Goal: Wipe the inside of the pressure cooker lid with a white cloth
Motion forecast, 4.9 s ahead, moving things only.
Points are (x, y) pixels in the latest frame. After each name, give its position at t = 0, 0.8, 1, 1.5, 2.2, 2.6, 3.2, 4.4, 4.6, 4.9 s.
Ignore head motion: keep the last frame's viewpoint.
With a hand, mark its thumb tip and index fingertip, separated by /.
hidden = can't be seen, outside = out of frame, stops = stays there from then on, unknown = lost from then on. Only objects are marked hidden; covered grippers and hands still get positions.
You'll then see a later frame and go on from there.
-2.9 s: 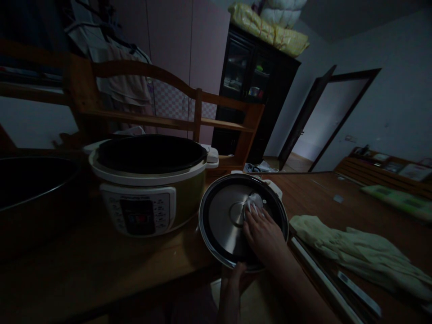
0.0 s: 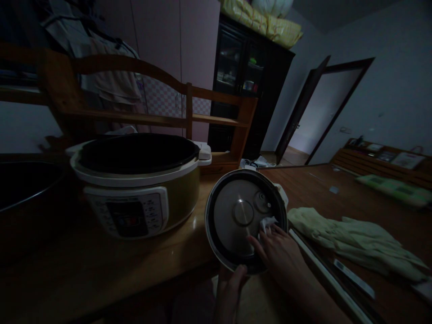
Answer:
small white cloth: hidden (251, 213) (246, 206) (225, 214) (254, 211) (236, 205) (239, 231) (258, 195) (258, 195) (258, 205)
left hand: (243, 262)/(234, 247) (243, 262)/(237, 250) (243, 263)/(235, 250) (243, 260)/(234, 245) (244, 262)/(237, 248) (244, 262)/(234, 249) (238, 253)/(237, 248) unknown

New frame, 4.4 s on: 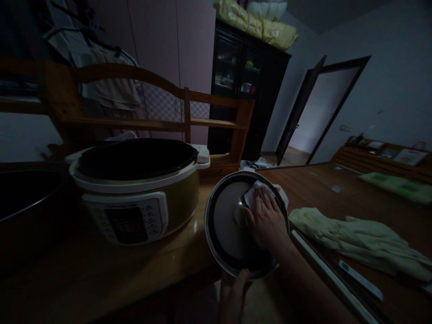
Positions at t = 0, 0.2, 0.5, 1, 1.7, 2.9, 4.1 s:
small white cloth: (258, 197) (258, 197) (258, 207) (268, 218) (256, 201) (226, 210) (253, 241)
right hand: (245, 209)/(254, 191) (245, 209)/(255, 191) (250, 225)/(256, 203) (263, 238)/(265, 216) (244, 220)/(246, 197) (226, 233)/(217, 210) (256, 254)/(248, 248)

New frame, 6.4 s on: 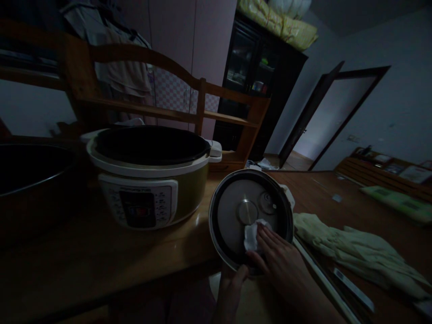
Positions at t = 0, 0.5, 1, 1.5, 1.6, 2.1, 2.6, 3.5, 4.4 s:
small white cloth: (256, 235) (260, 217) (258, 210) (252, 202) (249, 200) (237, 206) (245, 228) (246, 198) (230, 195)
left hand: (238, 252)/(239, 247) (249, 264)/(241, 251) (247, 264)/(240, 248) (248, 263)/(242, 251) (247, 262)/(241, 250) (247, 258)/(239, 248) (239, 249)/(240, 245) (247, 261)/(242, 254) (248, 256)/(241, 244)
right hand: (250, 252)/(251, 232) (248, 239)/(256, 210) (249, 230)/(254, 203) (240, 223)/(249, 195) (236, 222)/(245, 193) (227, 231)/(233, 201) (236, 249)/(236, 226) (241, 215)/(241, 194) (232, 208)/(228, 190)

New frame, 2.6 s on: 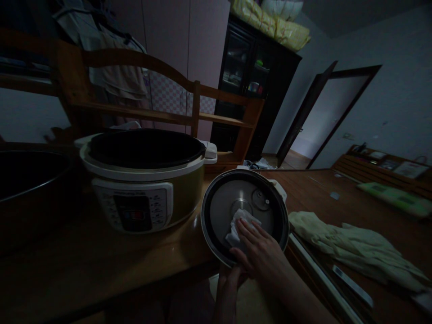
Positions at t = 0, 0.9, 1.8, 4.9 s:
small white cloth: (242, 229) (243, 199) (227, 196) (212, 228)
left hand: (236, 250)/(238, 245) (244, 261)/(240, 254) (245, 256)/(239, 244) unknown
right hand: (233, 250)/(233, 227) (237, 215)/(238, 194) (229, 209)/(225, 190) (224, 245)/(210, 249)

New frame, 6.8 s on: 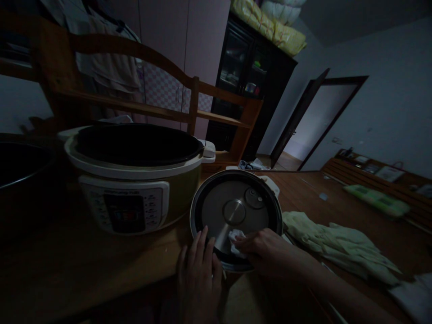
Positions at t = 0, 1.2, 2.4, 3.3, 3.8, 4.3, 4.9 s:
small white cloth: (237, 242) (246, 236) (229, 199) (219, 222) (227, 213) (230, 215) (224, 211)
right hand: (250, 254)/(243, 260) (236, 260)/(236, 262) (222, 217)/(227, 190) (227, 240)/(209, 234) (230, 224)/(218, 211) (237, 223)/(220, 221) (226, 223)/(221, 201)

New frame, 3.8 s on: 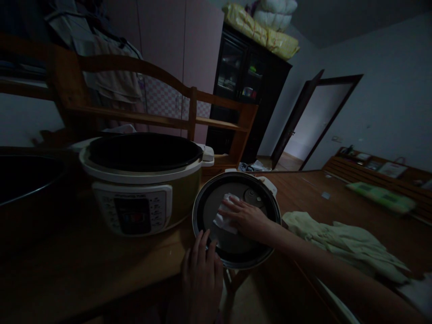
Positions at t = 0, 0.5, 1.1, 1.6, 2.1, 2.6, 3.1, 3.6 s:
small white cloth: (227, 213) (230, 215) (225, 212) (231, 213) (237, 216) (225, 212) stops
right hand: (231, 224)/(219, 211) (237, 222)/(221, 221) (227, 223)/(221, 202) (238, 222)/(223, 213) (244, 224)/(229, 218) (228, 221)/(217, 213) (235, 222)/(221, 215) (231, 222)/(219, 213)

